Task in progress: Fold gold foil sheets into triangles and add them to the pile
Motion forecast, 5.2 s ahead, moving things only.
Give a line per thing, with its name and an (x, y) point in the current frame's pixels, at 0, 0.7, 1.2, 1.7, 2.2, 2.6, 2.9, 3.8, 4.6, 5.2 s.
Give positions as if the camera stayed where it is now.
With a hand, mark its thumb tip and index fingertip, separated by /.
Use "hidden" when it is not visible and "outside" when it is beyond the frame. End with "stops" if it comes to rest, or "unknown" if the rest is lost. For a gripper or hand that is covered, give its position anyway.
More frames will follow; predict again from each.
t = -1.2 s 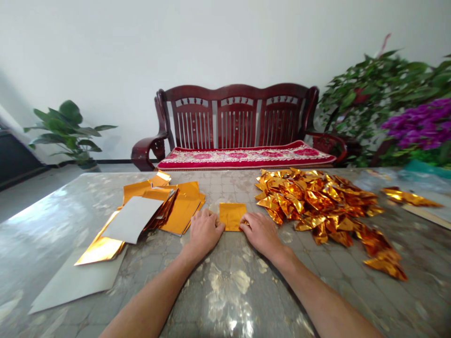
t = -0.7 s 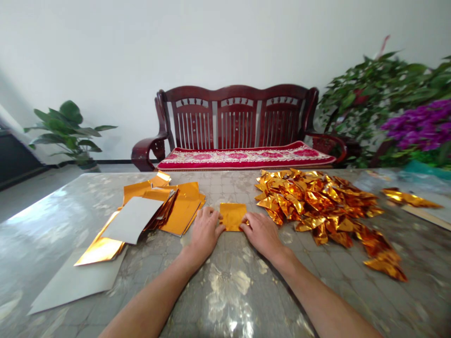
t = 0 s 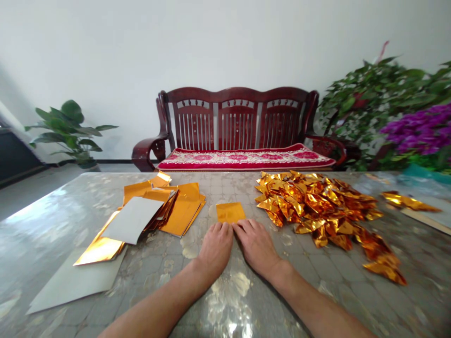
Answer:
gold foil sheet with white back: (230, 214) (230, 217) (233, 226) stops
left hand: (229, 237)/(232, 233) (225, 239)/(227, 240) (235, 253)/(238, 255) (235, 240)/(240, 236) (223, 225)/(231, 225) (229, 230)/(232, 228) (230, 233)/(228, 237) (227, 229)/(223, 236) (227, 230)/(220, 234) (232, 239)/(233, 239)
right hand: (239, 233)/(233, 228) (244, 236)/(244, 220) (249, 222)/(251, 220) (250, 220)/(249, 217) (237, 231)/(238, 222) (243, 225)/(245, 230) (240, 230)/(243, 234) (241, 228)/(245, 231) (242, 227)/(244, 228) (244, 227)/(243, 217)

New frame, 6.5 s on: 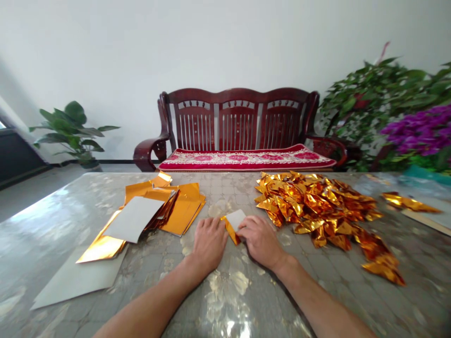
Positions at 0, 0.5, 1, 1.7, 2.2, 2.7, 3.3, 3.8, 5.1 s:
gold foil sheet with white back: (234, 225) (232, 239) (231, 240) (235, 235) (234, 232) (236, 232) (234, 232) (233, 231) (229, 225)
left hand: (227, 231)/(226, 227) (223, 225)/(231, 221) (214, 220)/(224, 218) (233, 248)/(233, 237) (220, 239)/(229, 234) (221, 241)/(228, 237) (218, 239)/(226, 233) (218, 236)/(219, 234) (217, 224)/(213, 231)
right hand: (242, 234)/(235, 238) (241, 229)/(232, 229) (240, 232)/(232, 231) (245, 246)/(239, 233) (247, 238)/(240, 233) (264, 232)/(249, 223) (258, 239)/(242, 231) (257, 243)/(244, 234) (244, 223)/(244, 228)

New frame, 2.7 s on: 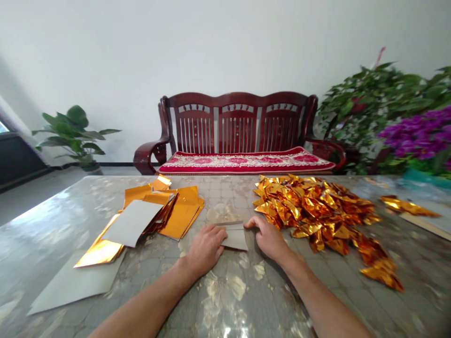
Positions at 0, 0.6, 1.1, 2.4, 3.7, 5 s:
gold foil sheet with white back: (234, 236) (232, 236) (231, 235) (227, 229) stops
left hand: (219, 245)/(226, 241) (216, 243)/(223, 237) (215, 240)/(217, 238) (215, 227)/(211, 235) (215, 229)/(210, 230) (229, 253)/(229, 235)
right hand: (262, 236)/(247, 227) (256, 243)/(240, 234) (254, 247)/(241, 238) (242, 227)/(242, 231) (242, 227)/(242, 229) (240, 227)/(238, 227)

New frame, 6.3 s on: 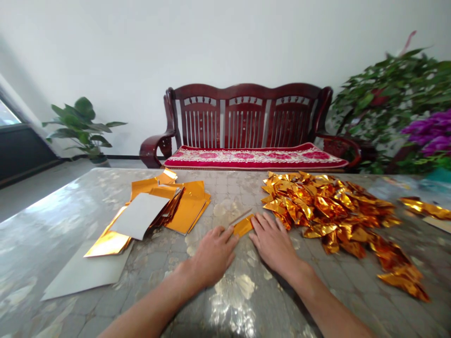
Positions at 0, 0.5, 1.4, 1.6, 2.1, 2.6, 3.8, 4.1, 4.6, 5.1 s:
left hand: (235, 254)/(239, 238) (230, 236)/(235, 237) (236, 234)/(232, 239) (235, 233)/(232, 237) (226, 228)/(234, 228) (224, 228)/(234, 229) (229, 225)/(230, 227) (230, 226)/(230, 227) (230, 227)/(231, 228) (229, 230)/(231, 233)
right hand: (252, 235)/(250, 219) (245, 231)/(242, 233) (243, 230)/(243, 235) (244, 230)/(243, 234) (240, 228)/(241, 230) (241, 225)/(240, 227) stops

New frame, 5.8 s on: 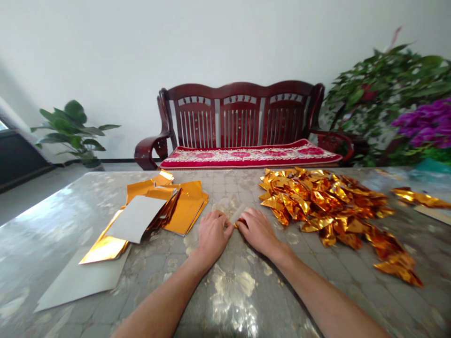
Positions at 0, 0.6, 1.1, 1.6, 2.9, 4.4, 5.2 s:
gold foil sheet with white back: (236, 218) (236, 218) (237, 217) (239, 218) (240, 223) (244, 232) (244, 235)
left hand: (230, 225)/(228, 228) (234, 226)/(233, 226) (234, 226)/(233, 229) (234, 230)/(233, 232) (243, 241)/(242, 244) (247, 246)/(247, 238) (246, 247)/(246, 235)

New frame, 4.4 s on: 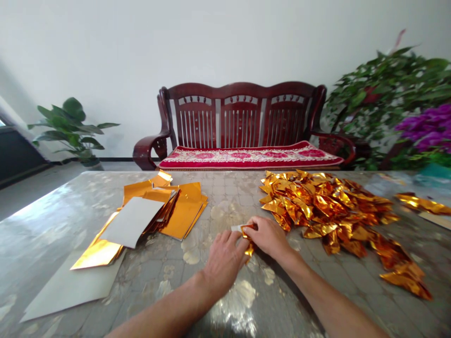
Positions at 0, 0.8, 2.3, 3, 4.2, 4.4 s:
gold foil sheet with white back: (244, 237) (244, 240) (245, 244) (246, 243) (234, 228) (234, 228)
left hand: (247, 252)/(248, 244) (246, 253)/(246, 240) (247, 255)/(244, 239) (246, 253)/(241, 237) (229, 240)/(232, 241) (232, 245)/(236, 245)
right hand: (246, 227)/(249, 231) (246, 228)/(243, 230) (245, 231)/(243, 235) (256, 235)/(247, 238) (247, 245)/(234, 247) (251, 244)/(240, 250)

